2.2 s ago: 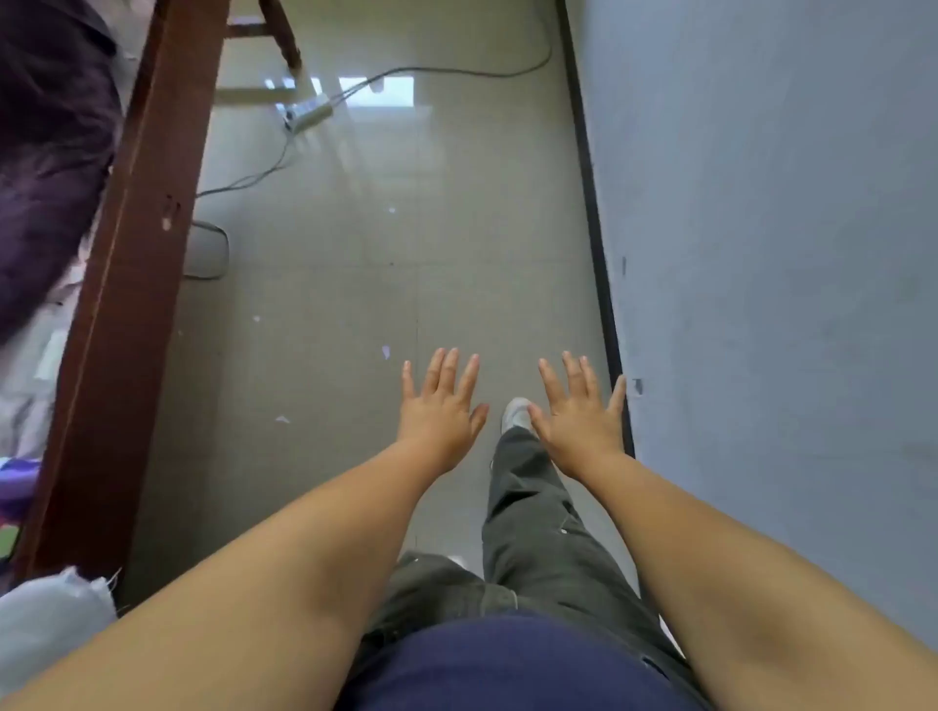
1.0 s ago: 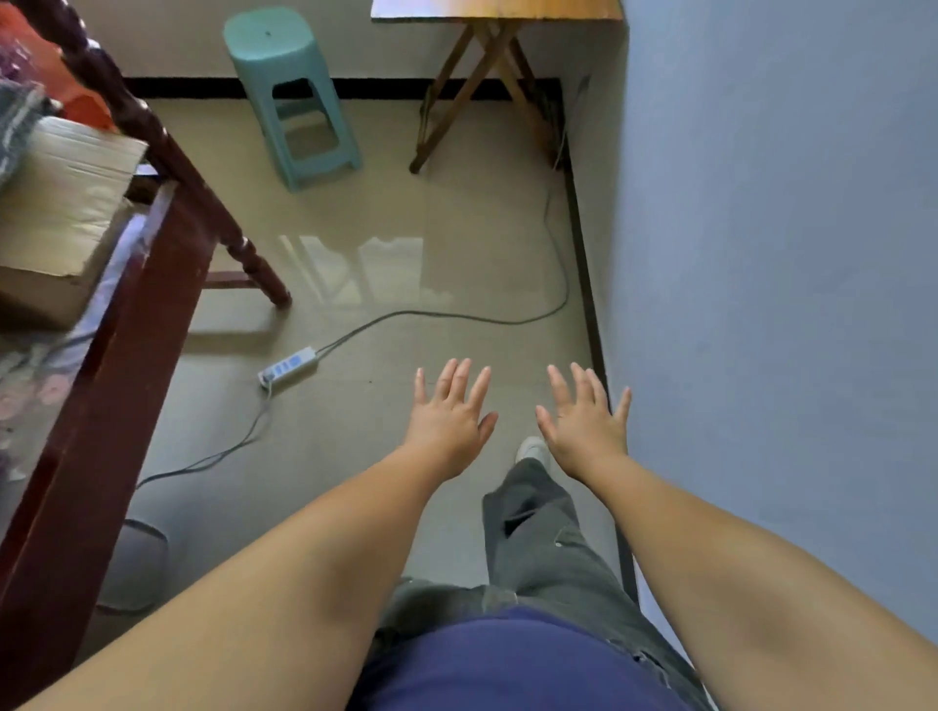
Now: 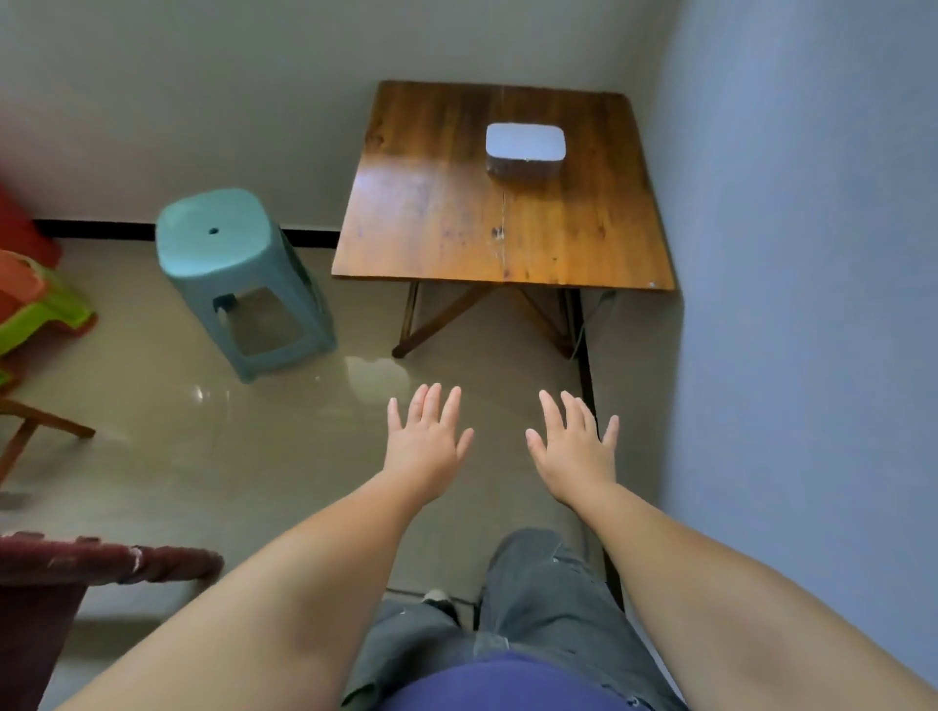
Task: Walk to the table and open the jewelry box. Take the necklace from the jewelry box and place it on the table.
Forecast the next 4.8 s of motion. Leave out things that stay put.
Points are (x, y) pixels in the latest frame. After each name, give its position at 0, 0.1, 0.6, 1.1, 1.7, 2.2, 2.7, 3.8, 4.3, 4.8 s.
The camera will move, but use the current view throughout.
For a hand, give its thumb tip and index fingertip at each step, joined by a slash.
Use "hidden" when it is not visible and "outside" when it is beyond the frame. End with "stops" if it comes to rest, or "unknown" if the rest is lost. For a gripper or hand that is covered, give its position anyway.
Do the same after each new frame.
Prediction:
clear jewelry box with white lid: (525, 150) (525, 150) (525, 150) (526, 147) (529, 143) (521, 150) (524, 137) (521, 124) stops
silver necklace with round pendant: hidden hidden hidden hidden (501, 104) (501, 104) hidden (492, 60) (437, 121) (421, 166)
left hand: (468, 421)/(453, 381) (485, 377)/(473, 340) (490, 209)/(476, 192) (487, 130)/(489, 148) (495, 153)/(486, 151) (482, 154)/(479, 148) (484, 152)/(478, 149) (487, 84)/(491, 100) (435, 117)/(422, 125) (436, 175)/(428, 177)
right hand: (534, 426)/(547, 388) (536, 377)/(548, 345) (529, 198)/(537, 179) (524, 168)/(526, 142) (552, 94)/(555, 86) (548, 115)/(549, 116) (493, 143)/(488, 149) (499, 76)/(496, 79) (452, 177)/(449, 180) (423, 224)/(420, 232)

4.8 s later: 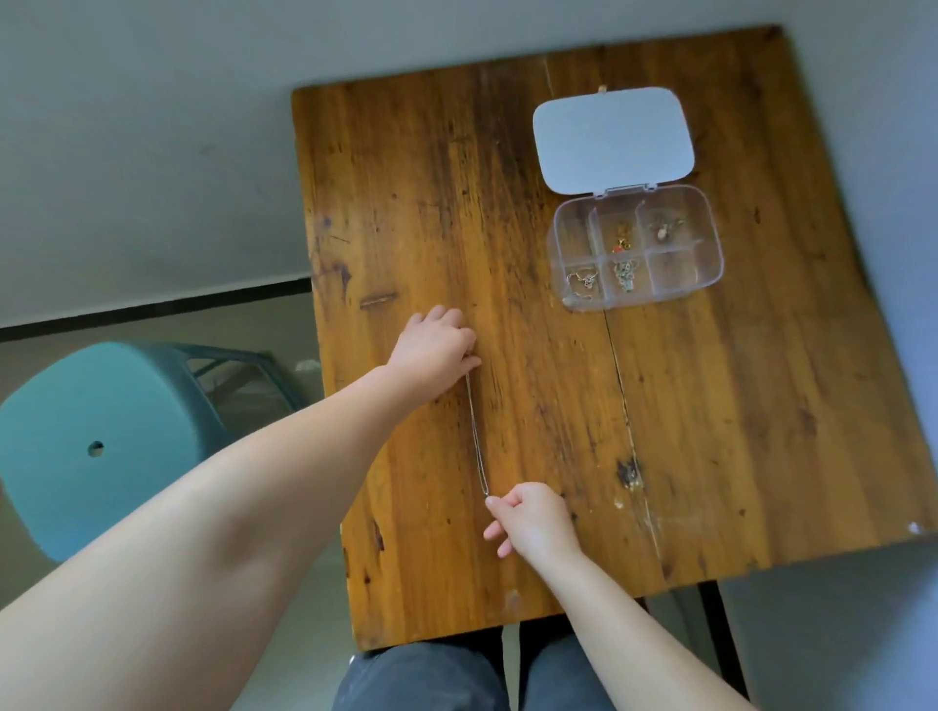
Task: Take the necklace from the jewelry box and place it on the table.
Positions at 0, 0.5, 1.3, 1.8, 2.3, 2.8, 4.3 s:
silver necklace with round pendant: (476, 432) (466, 372) stops
gold necklace with red pendant: (623, 237) (623, 237) (636, 228) (647, 220) (555, 400) (559, 419) (559, 419)
thin necklace with white flower pendant: (667, 229) (667, 229) (667, 229) (667, 229) (667, 229) (667, 229) (648, 395)
left hand: (479, 354)/(461, 354) (585, 298)/(575, 285) (582, 297)/(572, 292) (668, 246)/(661, 261) (551, 337)/(519, 347) (563, 323)/(556, 296) (617, 318)/(592, 352)
right hand: (488, 491)/(488, 514) (662, 216)/(628, 214) (601, 258)/(604, 253) (660, 206)/(648, 209) (567, 453)/(560, 462) (609, 402)/(610, 428) (688, 424)/(680, 419)

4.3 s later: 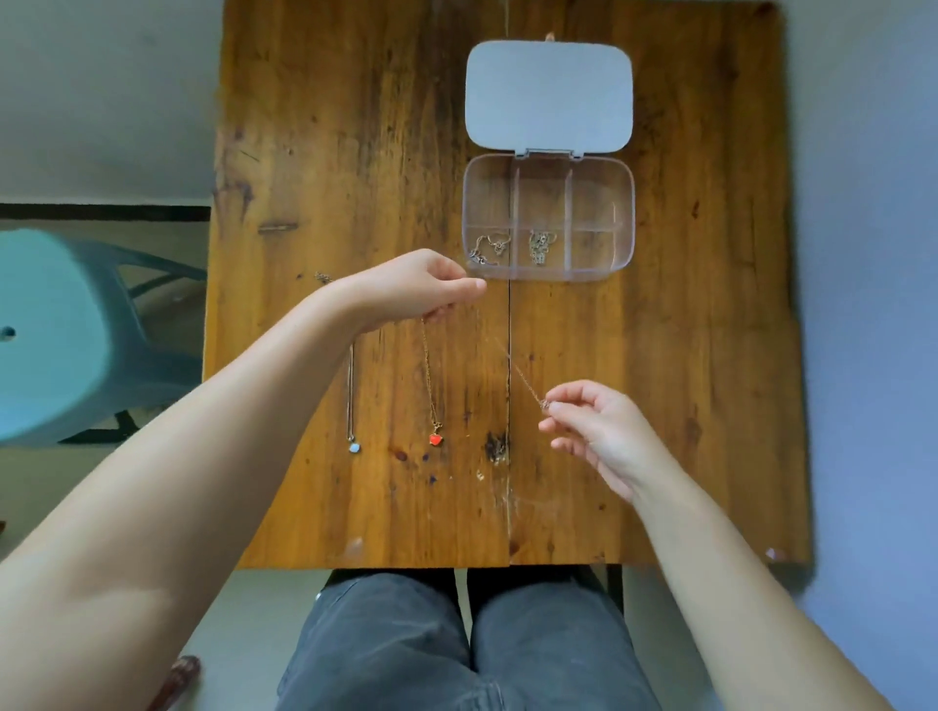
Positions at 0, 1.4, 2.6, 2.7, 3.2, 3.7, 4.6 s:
thin necklace with white flower pendant: (520, 372) (497, 395) stops
silver necklace with round pale blue pendant: (490, 248) hidden (606, 392) (608, 388) (577, 355) stops
silver necklace with butterfly pendant: (541, 245) (541, 245) (541, 245) (541, 245) (539, 257) (528, 269) (709, 355)
left hand: (489, 284)/(450, 314) (475, 260)/(456, 224) (601, 308)/(581, 314) (597, 315)/(590, 304) (490, 262)/(490, 261) (501, 276)/(485, 272) (719, 255)/(692, 288)
right hand: (549, 409)/(543, 402) (477, 257)/(468, 258) (590, 460)/(594, 463) (599, 450)/(602, 447) (557, 247)/(533, 245) (534, 273)/(524, 270) (695, 436)/(688, 429)

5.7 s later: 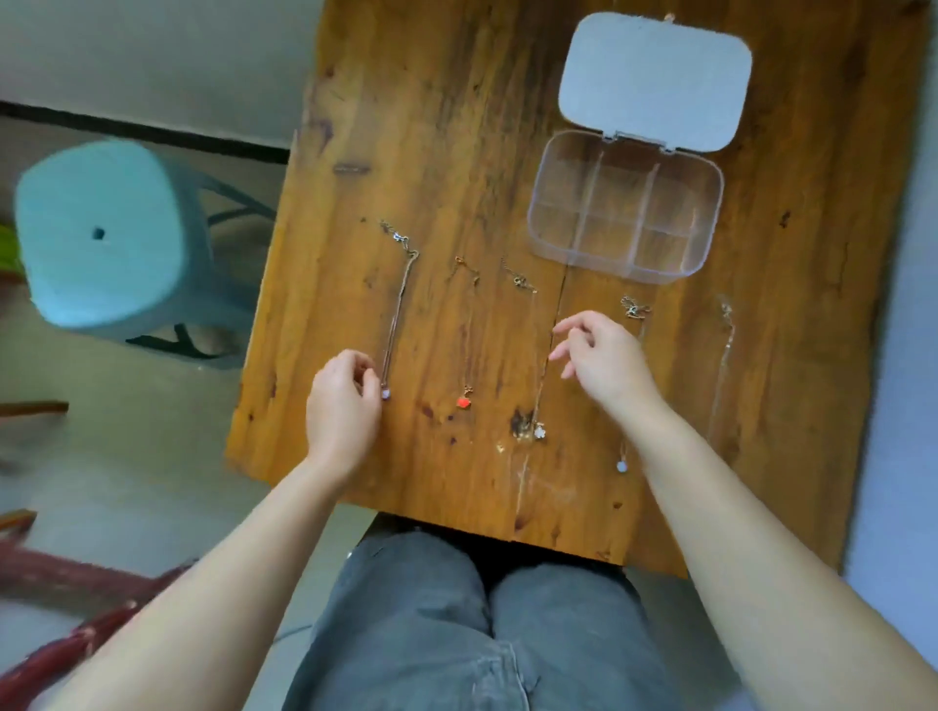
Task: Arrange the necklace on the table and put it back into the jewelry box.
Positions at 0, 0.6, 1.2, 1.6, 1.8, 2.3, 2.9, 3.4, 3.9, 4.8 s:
silver necklace with round pendant: (397, 311) (400, 284) (574, 129) (564, 181) stops
gold necklace with red pendant: (469, 334) (469, 334) (469, 334) (469, 334) (469, 334) (455, 298) (613, 163) (627, 202) stops
silver necklace with round pale blue pendant: (638, 330) (638, 330) (638, 330) (638, 330) (638, 330) (638, 330) (638, 330) (638, 330) (646, 347) (556, 200)
left hand: (368, 369)/(374, 371) (356, 356)/(357, 362) (513, 129)/(521, 134) (546, 172)/(539, 164) (475, 313)/(464, 322) (435, 367)/(434, 369) (576, 144)/(583, 152) (631, 286)/(639, 280) (635, 309)/(629, 309) (549, 167)/(557, 171)
right hand: (581, 327)/(555, 333) (398, 366)/(392, 358) (629, 98)/(622, 84) (598, 164)/(583, 154) (531, 266)/(505, 268) (466, 382)/(449, 372) (672, 129)/(657, 123) (693, 305)/(681, 286) (614, 356)/(636, 336) (584, 195)/(568, 202)

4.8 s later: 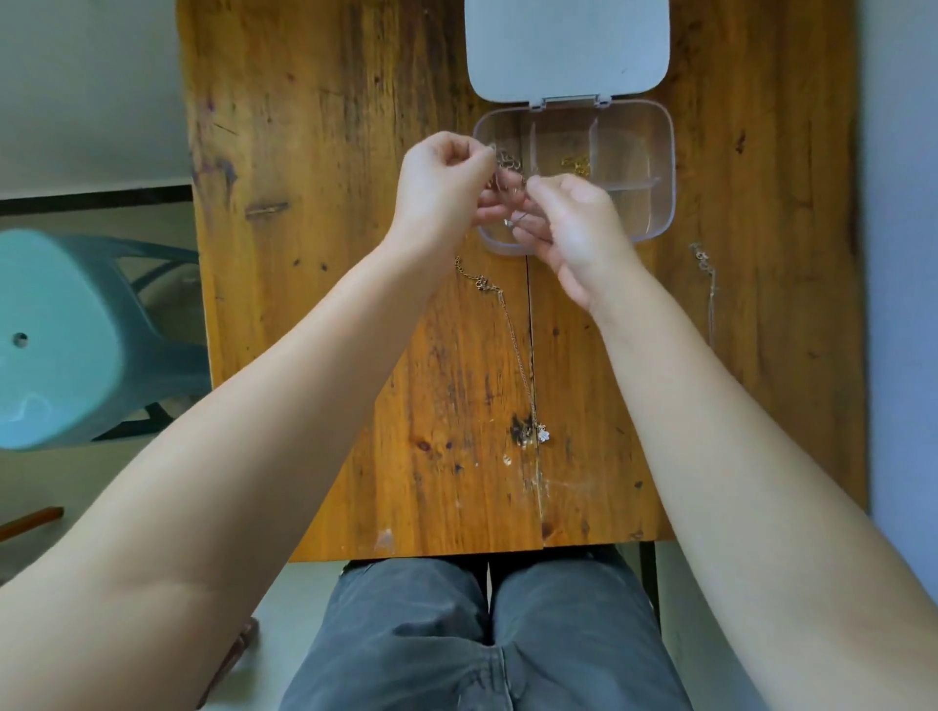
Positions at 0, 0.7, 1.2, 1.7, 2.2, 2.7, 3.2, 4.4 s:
thin necklace with white flower pendant: (514, 344) (514, 344) (514, 344) (514, 344) (514, 344) (517, 366) (783, 336) (794, 381)
silver necklace with round pale blue pendant: (501, 198) (516, 229) stops
silver necklace with butterfly pendant: (711, 296) (720, 340) (758, 292) (615, 190) (563, 227) stops
left hand: (484, 161)/(495, 165) (688, 272)/(739, 228) (754, 251)/(763, 265) (588, 157)/(583, 151) (480, 218)/(512, 216) (479, 283)/(473, 285) (796, 227)/(798, 237) (479, 69)/(481, 42)
right hand: (530, 181)/(514, 193) (706, 382)/(728, 365) (703, 314)/(691, 301) (673, 178)/(637, 194) (604, 267)/(584, 261) (537, 429)/(539, 416) (752, 430)/(773, 422) (662, 29)/(651, 9)

